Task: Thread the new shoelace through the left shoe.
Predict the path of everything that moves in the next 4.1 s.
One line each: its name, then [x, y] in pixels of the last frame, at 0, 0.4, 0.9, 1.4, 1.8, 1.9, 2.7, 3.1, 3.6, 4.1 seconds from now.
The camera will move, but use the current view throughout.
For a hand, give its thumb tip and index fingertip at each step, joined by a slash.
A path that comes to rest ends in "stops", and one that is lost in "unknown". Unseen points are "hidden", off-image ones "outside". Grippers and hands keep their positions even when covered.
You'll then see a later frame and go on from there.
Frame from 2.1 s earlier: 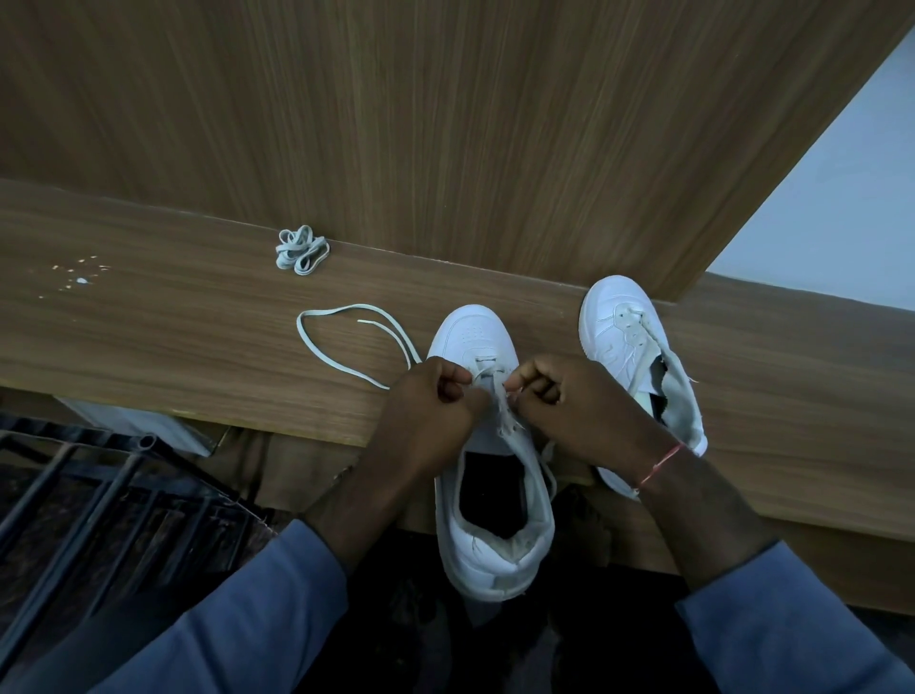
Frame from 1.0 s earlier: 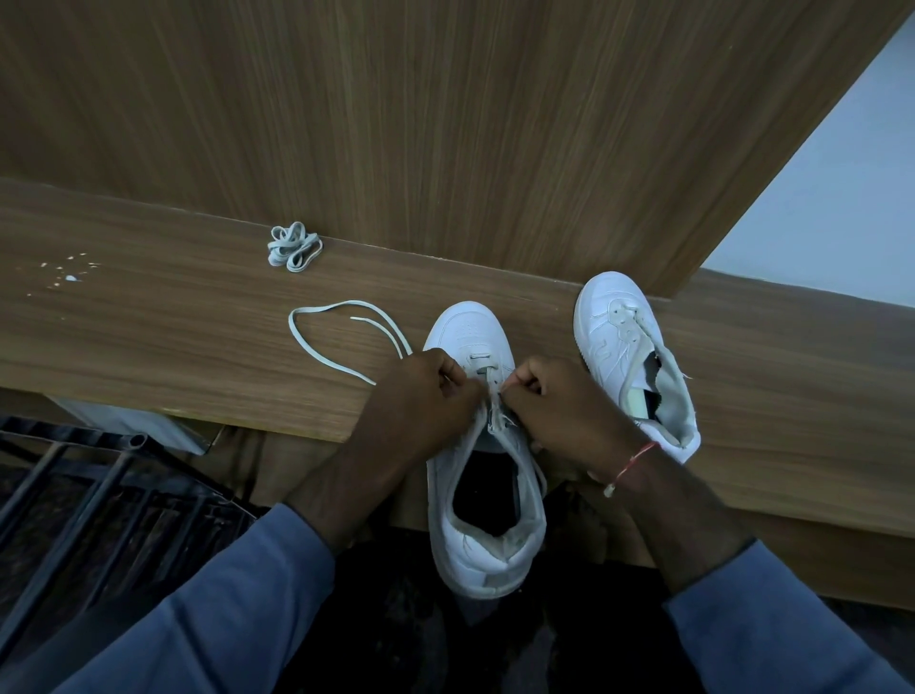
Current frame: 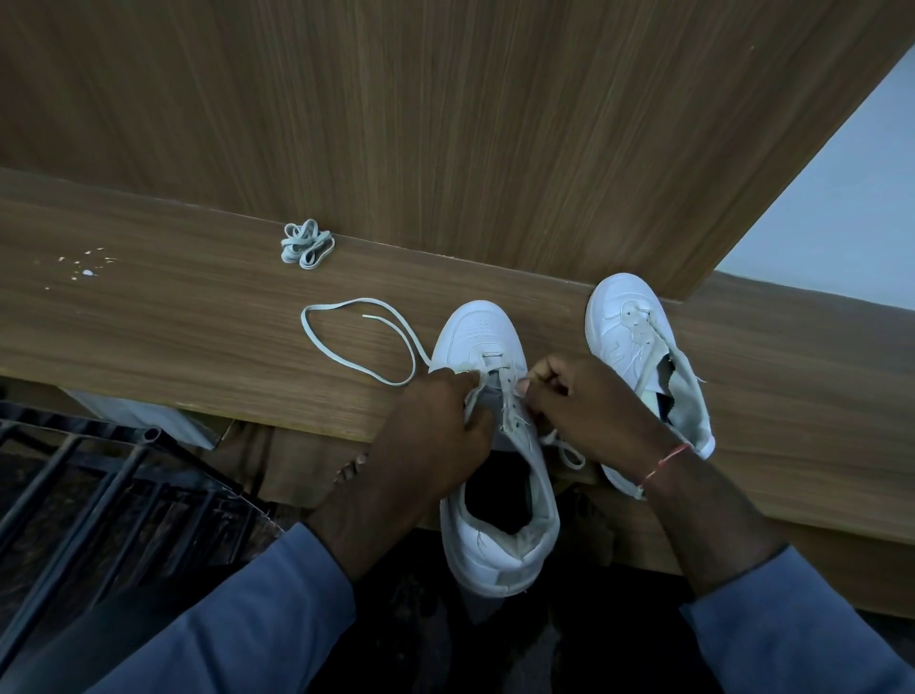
white sneaker: [495, 448] [493, 447] [492, 448] [487, 435] stops
loose white shoelace: [357, 301] [361, 301] [358, 300] [398, 315] [400, 320] [399, 318] [411, 270] [403, 341] [413, 346] [404, 333]
left hand: [483, 401]/[485, 367] [476, 393]/[488, 372] [483, 397]/[490, 363] [482, 356]/[476, 359] [389, 394]/[393, 392] [383, 389]/[391, 390] [310, 268]/[318, 268] [309, 297]/[319, 293] [349, 335]/[350, 332] [381, 325]/[385, 322]
right hand: [520, 379]/[521, 399] [523, 389]/[516, 393] [517, 388]/[528, 408] [611, 315]/[624, 290] [495, 380]/[487, 377] [497, 375]/[488, 367] [641, 284]/[612, 312] [544, 304]/[530, 336] [543, 322]/[529, 350] [508, 333]/[521, 289]

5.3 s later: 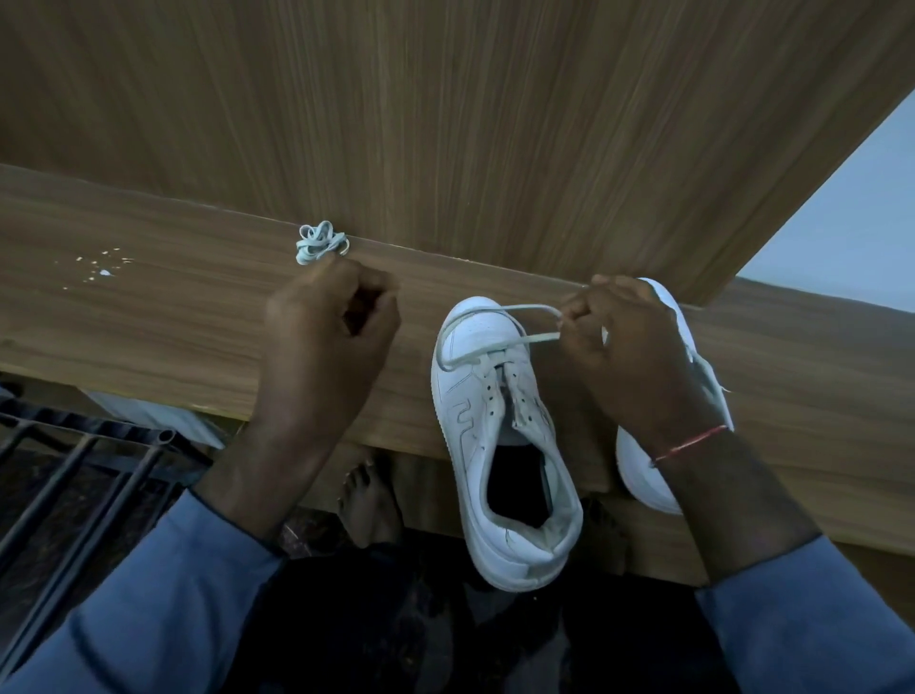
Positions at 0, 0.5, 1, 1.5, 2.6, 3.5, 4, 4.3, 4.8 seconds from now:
white sneaker: [502, 442] [502, 442] [502, 442] [502, 442] [502, 442] [502, 442] [521, 448] [499, 444] [501, 448]
loose white shoelace: [508, 341] [466, 307] [493, 338] [367, 385] [413, 390] [406, 393] [345, 354] stops
left hand: [390, 295]/[393, 283] [395, 310]/[418, 284] [474, 364]/[455, 303] [335, 287]/[349, 314] [426, 314]/[432, 298] [329, 282]/[305, 255] [497, 394]/[496, 362] [472, 392]/[484, 376] [464, 395]/[472, 397]
right hand: [568, 318]/[566, 331] [555, 302]/[551, 310] [520, 304]/[514, 342] [540, 338]/[528, 340] [432, 352]/[430, 360] [543, 349]/[535, 349] [515, 353]/[521, 357] [512, 355]/[516, 356] [507, 370]/[515, 373]

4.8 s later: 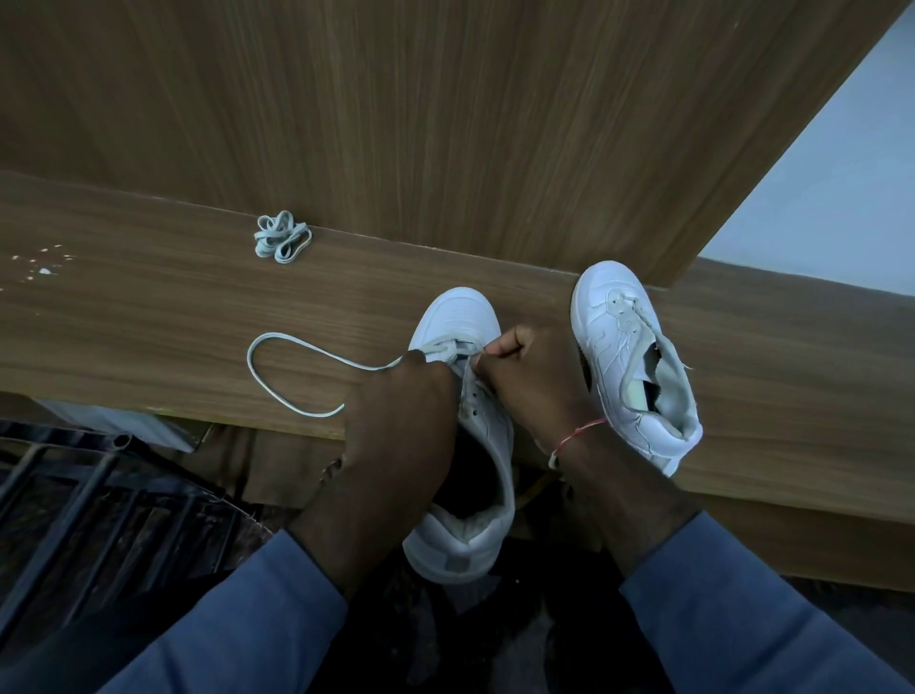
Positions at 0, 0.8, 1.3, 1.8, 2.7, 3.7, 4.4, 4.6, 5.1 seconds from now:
white sneaker: [469, 435] [473, 436] [453, 442] [450, 437] [447, 432] [443, 435] [432, 435] stops
loose white shoelace: [307, 345] [306, 346] [330, 344] [336, 344] [371, 347] [377, 345] [408, 343] [378, 352] [431, 349]
left hand: [431, 383]/[439, 386] [468, 375]/[449, 385] [446, 402]/[439, 404] [439, 397]/[441, 395] [434, 366]/[434, 393] [431, 362]/[440, 374] [373, 318]/[387, 329] [307, 280]/[306, 291] [431, 368]/[427, 380]
right hand: [474, 357]/[482, 360] [472, 366]/[478, 374] [458, 413]/[454, 396] [451, 392]/[448, 400] [465, 329]/[475, 332] [454, 364]/[448, 373] [423, 408]/[451, 356] [427, 407]/[456, 343] [429, 404]/[465, 317]

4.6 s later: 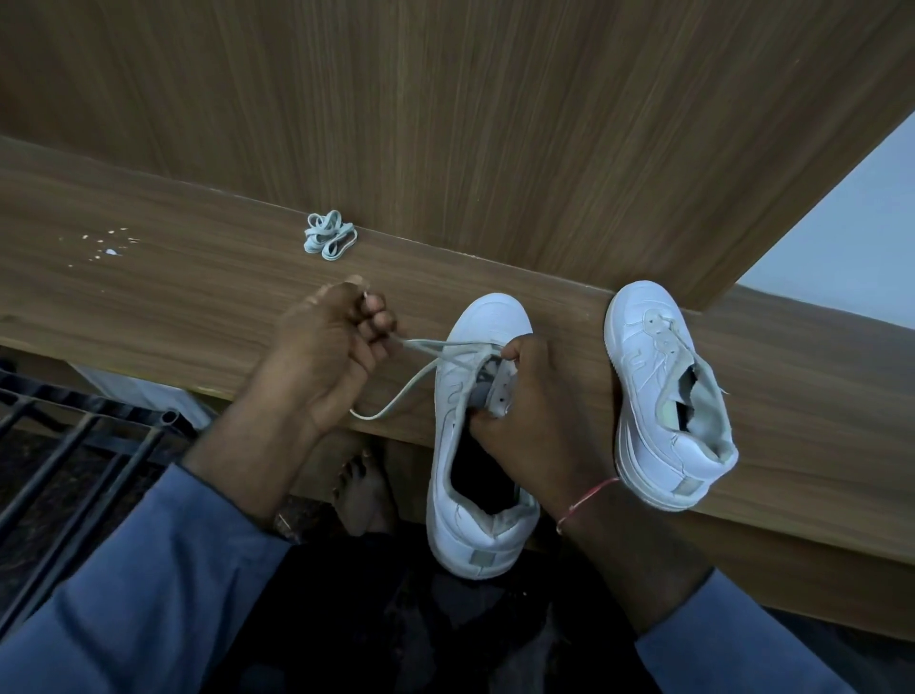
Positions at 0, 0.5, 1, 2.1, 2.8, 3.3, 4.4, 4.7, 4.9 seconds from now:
loose white shoelace: [426, 352] [474, 353] [436, 366] [465, 355] [450, 332] [464, 352] [471, 360] stops
left hand: [366, 278]/[365, 288] [472, 371]/[467, 383] [413, 310]/[416, 315] [472, 370]/[455, 397] [462, 330]/[460, 346] [479, 365]/[473, 352] [483, 365]/[480, 361] [485, 373]/[468, 380] [476, 365]/[466, 378]
right hand: [466, 409]/[499, 349] [468, 406]/[508, 325] [486, 375]/[514, 330] [475, 388]/[514, 331] [474, 389]/[515, 329] [517, 371]/[513, 375] [504, 394]/[511, 388] [505, 384]/[512, 396] [540, 367]/[534, 381]

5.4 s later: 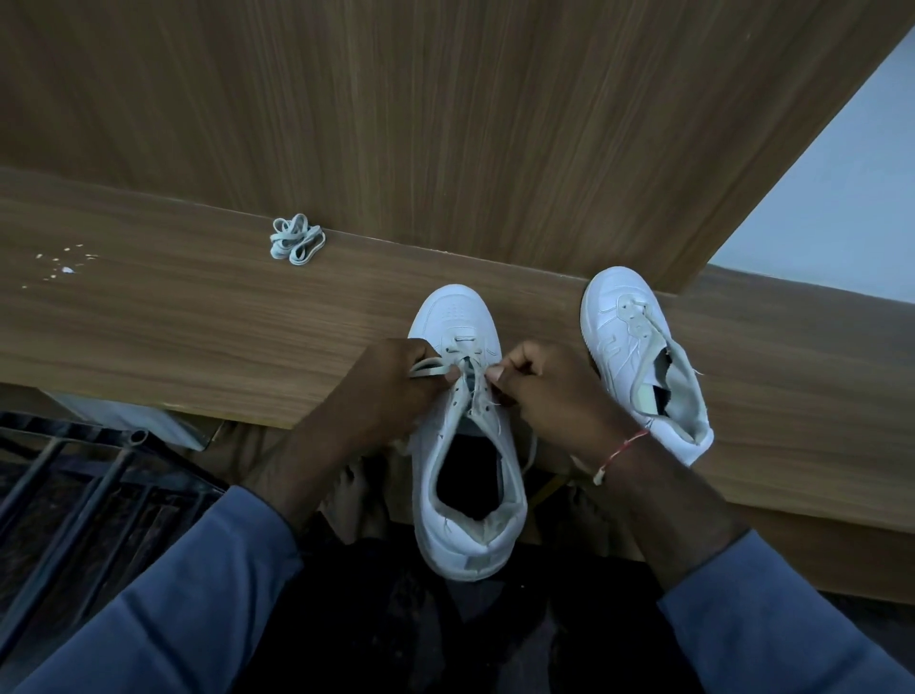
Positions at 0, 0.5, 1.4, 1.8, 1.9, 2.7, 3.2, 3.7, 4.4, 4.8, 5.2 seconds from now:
loose white shoelace: [435, 365] [426, 357] [399, 402] [443, 313] [443, 288] [459, 341] [467, 345] [375, 319] [397, 332] [364, 317] [375, 343]
left hand: [459, 366]/[434, 386] [444, 357]/[440, 377] [421, 313]/[434, 311] [399, 304]/[407, 266] [359, 287]/[360, 248] [368, 333]/[368, 319] [447, 332]/[450, 364] [387, 323]/[372, 321] [358, 317]/[368, 299] [426, 315]/[437, 372] [304, 288]/[323, 301]
right hand: [487, 363]/[494, 381] [496, 361]/[499, 378] [450, 341]/[447, 326] [457, 345]/[441, 357] [537, 288]/[509, 310] [535, 340]/[507, 338] [487, 330]/[485, 336] [483, 386]/[498, 401] [496, 344]/[475, 340] [471, 331]/[463, 350] [486, 372]/[460, 363]

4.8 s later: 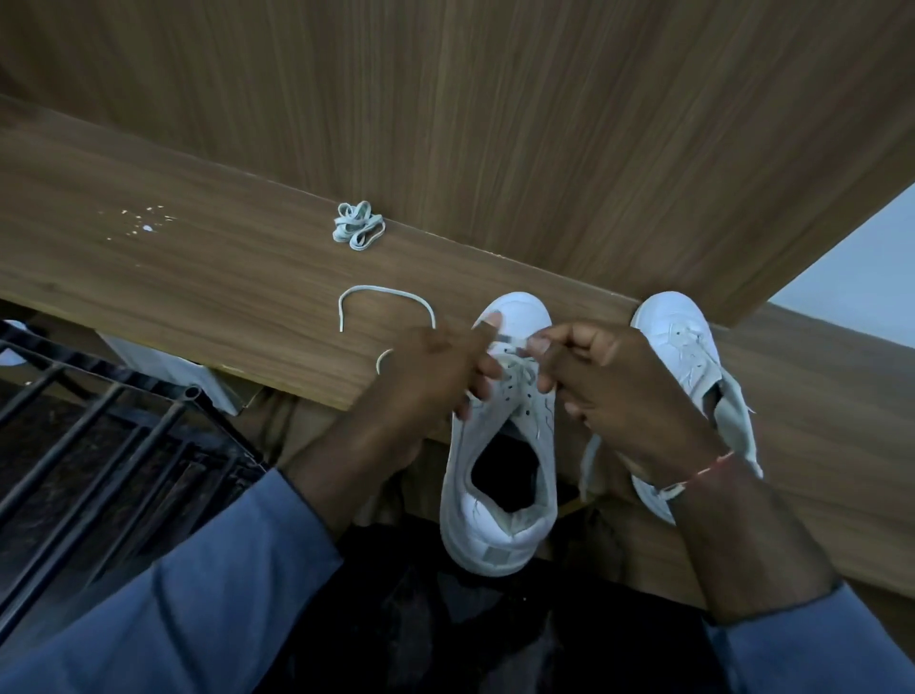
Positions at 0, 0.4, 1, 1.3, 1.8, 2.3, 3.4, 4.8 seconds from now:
loose white shoelace: [429, 309] [433, 336] [413, 331] [404, 341] [403, 340] [427, 314] [467, 331] [515, 374]
left hand: [489, 314]/[490, 373] [371, 273]/[388, 287] [506, 345]/[508, 368] [494, 362]/[484, 384] [515, 374]/[496, 389] [517, 385]/[508, 393] [513, 398]/[500, 385] [510, 390]/[520, 358]
right hand: [532, 336]/[522, 354] [538, 379]/[514, 367] [519, 368]/[514, 361] [526, 412]/[528, 398] [507, 397]/[514, 394] [543, 376]/[539, 383] [527, 370]/[531, 357] [627, 282]/[609, 320]

